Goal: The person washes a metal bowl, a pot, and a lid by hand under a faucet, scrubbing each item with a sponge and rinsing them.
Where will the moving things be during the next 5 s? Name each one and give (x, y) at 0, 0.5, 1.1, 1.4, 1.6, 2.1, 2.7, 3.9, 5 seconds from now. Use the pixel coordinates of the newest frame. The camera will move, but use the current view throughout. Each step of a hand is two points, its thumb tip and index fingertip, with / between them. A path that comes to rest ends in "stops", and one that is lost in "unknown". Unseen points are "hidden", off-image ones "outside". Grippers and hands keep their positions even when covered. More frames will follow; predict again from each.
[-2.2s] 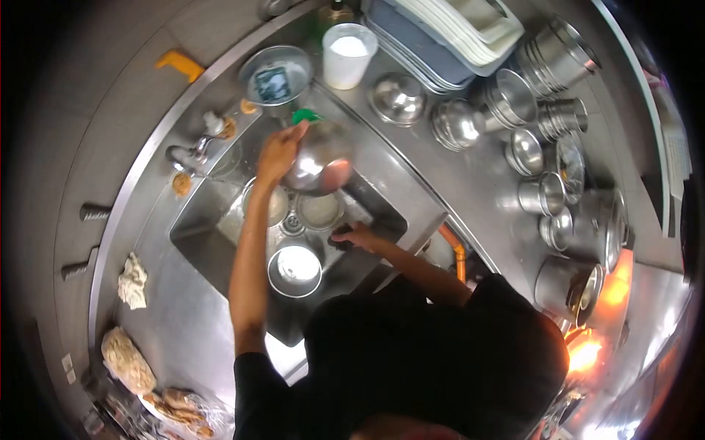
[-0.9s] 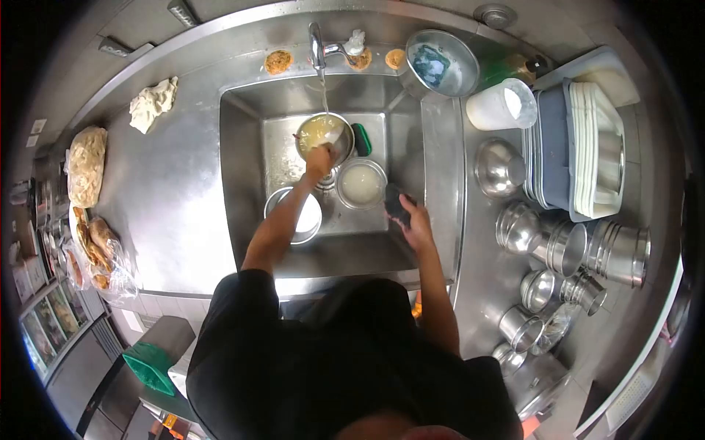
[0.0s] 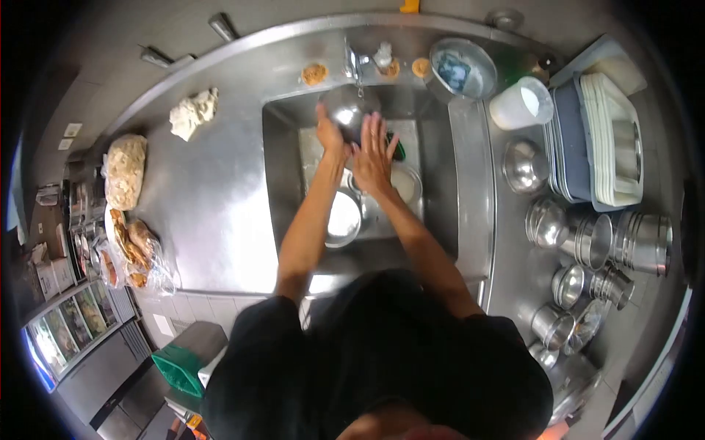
steel mixing bowl: (349, 112) (360, 122) (380, 135) (374, 110) (374, 120) (365, 98) (528, 168) stops
steel mixing bowl: hidden (361, 149) (361, 149) (361, 149) (361, 149) (361, 149) (361, 149) (366, 112) (344, 114)
dark scouring pad: (363, 133) (361, 130) (371, 138) (354, 145) (381, 121) (398, 172) (422, 235) hidden hidden
left hand: (322, 103)/(342, 102) (334, 93)/(350, 101) (351, 114)/(364, 118) (349, 98)/(352, 83) (363, 92)/(361, 94) (371, 73)/(362, 75) (490, 141)/(487, 138) (316, 116)/(344, 106) (318, 103)/(335, 105)
right hand: (357, 136)/(373, 111) (351, 138)/(354, 127) (374, 130)/(370, 125) (353, 145)/(349, 126) (376, 146)/(374, 123) (391, 149)/(391, 155) (423, 221)/(419, 218) (407, 116)/(395, 109) (350, 134)/(372, 111)

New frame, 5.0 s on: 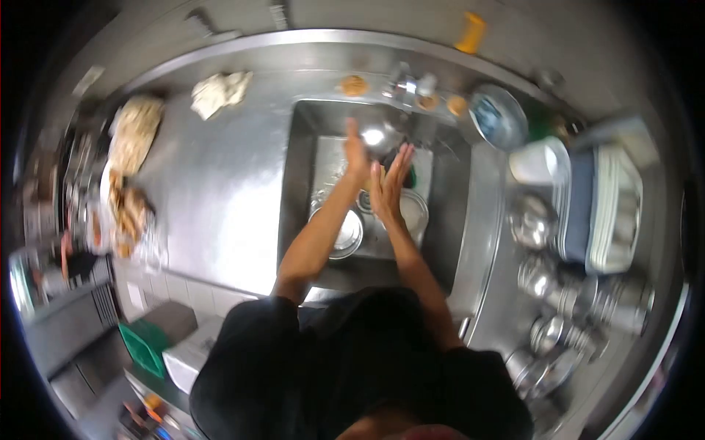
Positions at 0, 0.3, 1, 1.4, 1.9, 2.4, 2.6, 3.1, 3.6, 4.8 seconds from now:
steel mixing bowl: (378, 134) (394, 148) (394, 148) (401, 137) (434, 141) (530, 218) stops
steel pot of yellow liquid: (379, 176) (379, 176) (379, 176) (379, 176) (379, 176) (379, 176) (379, 176) (379, 176) (375, 167) (332, 176)
dark scouring pad: hidden hidden (397, 140) (386, 160) (404, 228) (415, 257) (432, 253) (440, 246) (423, 247) (411, 217)
left hand: (355, 117)/(371, 123) (357, 120)/(368, 124) (370, 130)/(370, 123) (381, 117)/(381, 109) (434, 141)/(465, 149) (517, 238)/(523, 243) (451, 211)/(461, 206) (391, 233)/(392, 228) (381, 195)/(371, 198) (363, 168)/(358, 166)
right hand: (382, 157)/(406, 139) (429, 134)/(416, 130) (394, 151)/(395, 146) (389, 161)/(394, 150) (405, 221)/(404, 221) (414, 245)/(420, 237) (432, 250)/(432, 245) (441, 239)/(438, 234) (415, 231)/(432, 233) (412, 208)/(410, 209)

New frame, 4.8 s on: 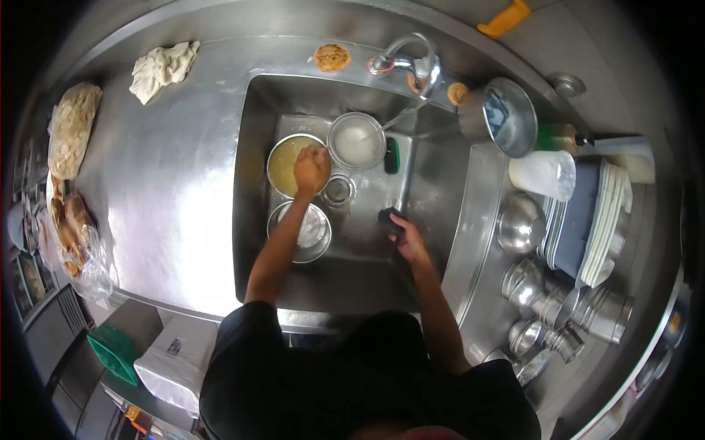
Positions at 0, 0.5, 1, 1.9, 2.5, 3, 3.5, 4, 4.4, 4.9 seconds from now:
small steel bowl: (357, 141) (361, 143) (386, 120) (398, 142) (382, 155) (385, 123) (485, 202) (540, 294) (530, 289) (529, 276)
dark scouring pad: (391, 221) (426, 210) (412, 195) (370, 157) (404, 146) (410, 172) (395, 279) (414, 287) (522, 288) (528, 283)
left hand: (334, 160)/(328, 155) (376, 138)/(361, 140) (358, 88)/(374, 97) (369, 110)/(385, 120) (383, 124)/(384, 103) (381, 75)/(381, 90) (506, 202)/(494, 189) (532, 257)/(529, 255) (393, 178)/(393, 174) (393, 174)/(392, 166)
right hand: (393, 211)/(390, 211) (426, 214)/(432, 191) (419, 118)/(425, 99) (356, 185)/(368, 138) (408, 170)/(397, 141) (423, 128)/(411, 131) (403, 271)/(400, 259) (422, 275)/(417, 264) (514, 281)/(531, 282) (528, 279)/(544, 277)

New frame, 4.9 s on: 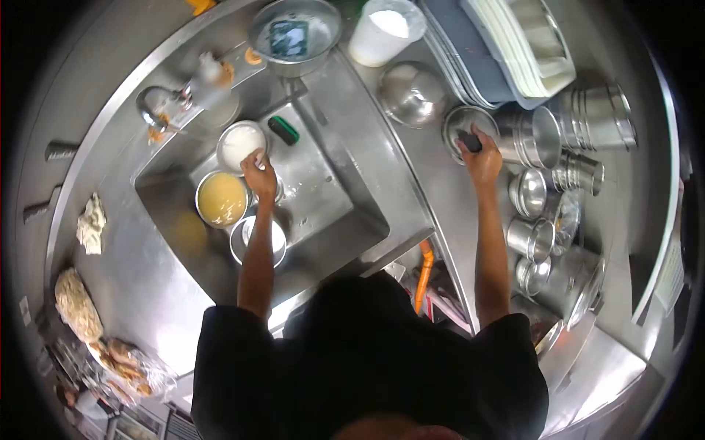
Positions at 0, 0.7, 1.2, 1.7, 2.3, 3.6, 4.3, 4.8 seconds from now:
steel bowl: (242, 146) (248, 142) (232, 154) (220, 145) (214, 160) (221, 148) (216, 155) (214, 140)
dark scouring pad: (469, 141) (341, 161) (289, 145) hidden hidden hidden (239, 150) (209, 157)
left hand: (267, 153)/(261, 148) (235, 138)/(235, 143) (203, 137)/(212, 146) (182, 148)/(202, 143) (171, 149)/(198, 146) (179, 165)/(197, 146) (159, 162)/(173, 158) (174, 161)/(182, 151)
right hand: (465, 138)/(483, 123) (343, 148)/(338, 142) (289, 129)/(283, 126) (213, 177)/(204, 157) (213, 130)/(213, 109) (214, 191)/(197, 182) (215, 133)/(218, 143) (232, 162)/(203, 150)

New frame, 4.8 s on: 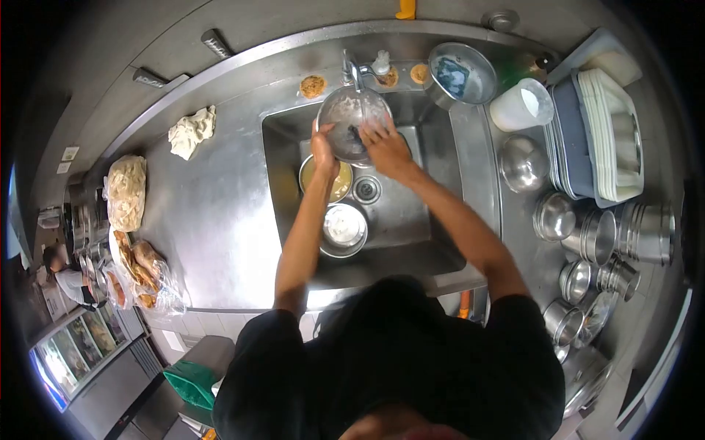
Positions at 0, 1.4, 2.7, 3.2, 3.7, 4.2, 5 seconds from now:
steel bowl: (354, 124) (357, 143) (360, 133) (354, 130) (362, 127) (358, 119) (369, 118)
dark scouring pad: (358, 135) hidden hidden hidden (343, 146) hidden hidden
left hand: (327, 121)/(335, 117) (328, 148)/(323, 126) (342, 137)/(333, 111) (337, 135)/(334, 102) (345, 133)/(340, 107) (328, 109)/(332, 97) (349, 122)/(338, 98)
right hand: (375, 150)/(358, 127) (367, 164)/(356, 142) (346, 168)/(345, 159) (376, 177)/(364, 145) (341, 180)/(337, 133) (377, 181)/(356, 134) (346, 156)/(348, 142)

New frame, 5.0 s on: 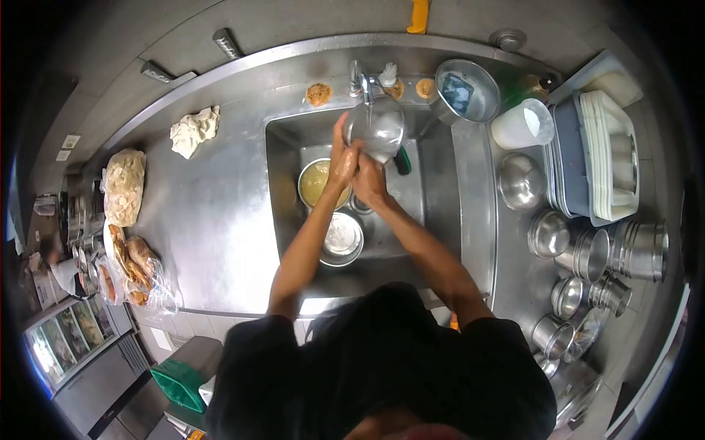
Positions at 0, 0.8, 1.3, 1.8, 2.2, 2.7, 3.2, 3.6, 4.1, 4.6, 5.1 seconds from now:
steel bowl: (374, 130) (378, 133) (373, 145) (360, 142) (363, 134) (354, 155) (356, 143) (358, 136) (355, 151) (376, 127) (377, 132)
dark scouring pad: hidden hidden hidden hidden hidden hidden hidden hidden hidden (364, 154) (351, 142)
left hand: (354, 133)/(345, 108) (351, 136)/(347, 129) (334, 123)/(359, 124) (312, 120)/(362, 124) (313, 115)/(354, 118) (317, 140)/(340, 137) (317, 143)/(342, 136) (329, 153)/(350, 143) (321, 155)/(345, 144) (332, 122)/(350, 118) (345, 124)/(349, 126)
right hand: (349, 167)/(352, 153) (362, 164)/(374, 114) (406, 118)/(404, 121) (345, 142)/(346, 120) (341, 162)/(342, 131) (384, 126)/(374, 119) (348, 166)/(338, 149) (339, 153)/(388, 126) (350, 123)/(378, 110) (360, 163)/(355, 143) (359, 177)/(350, 143)

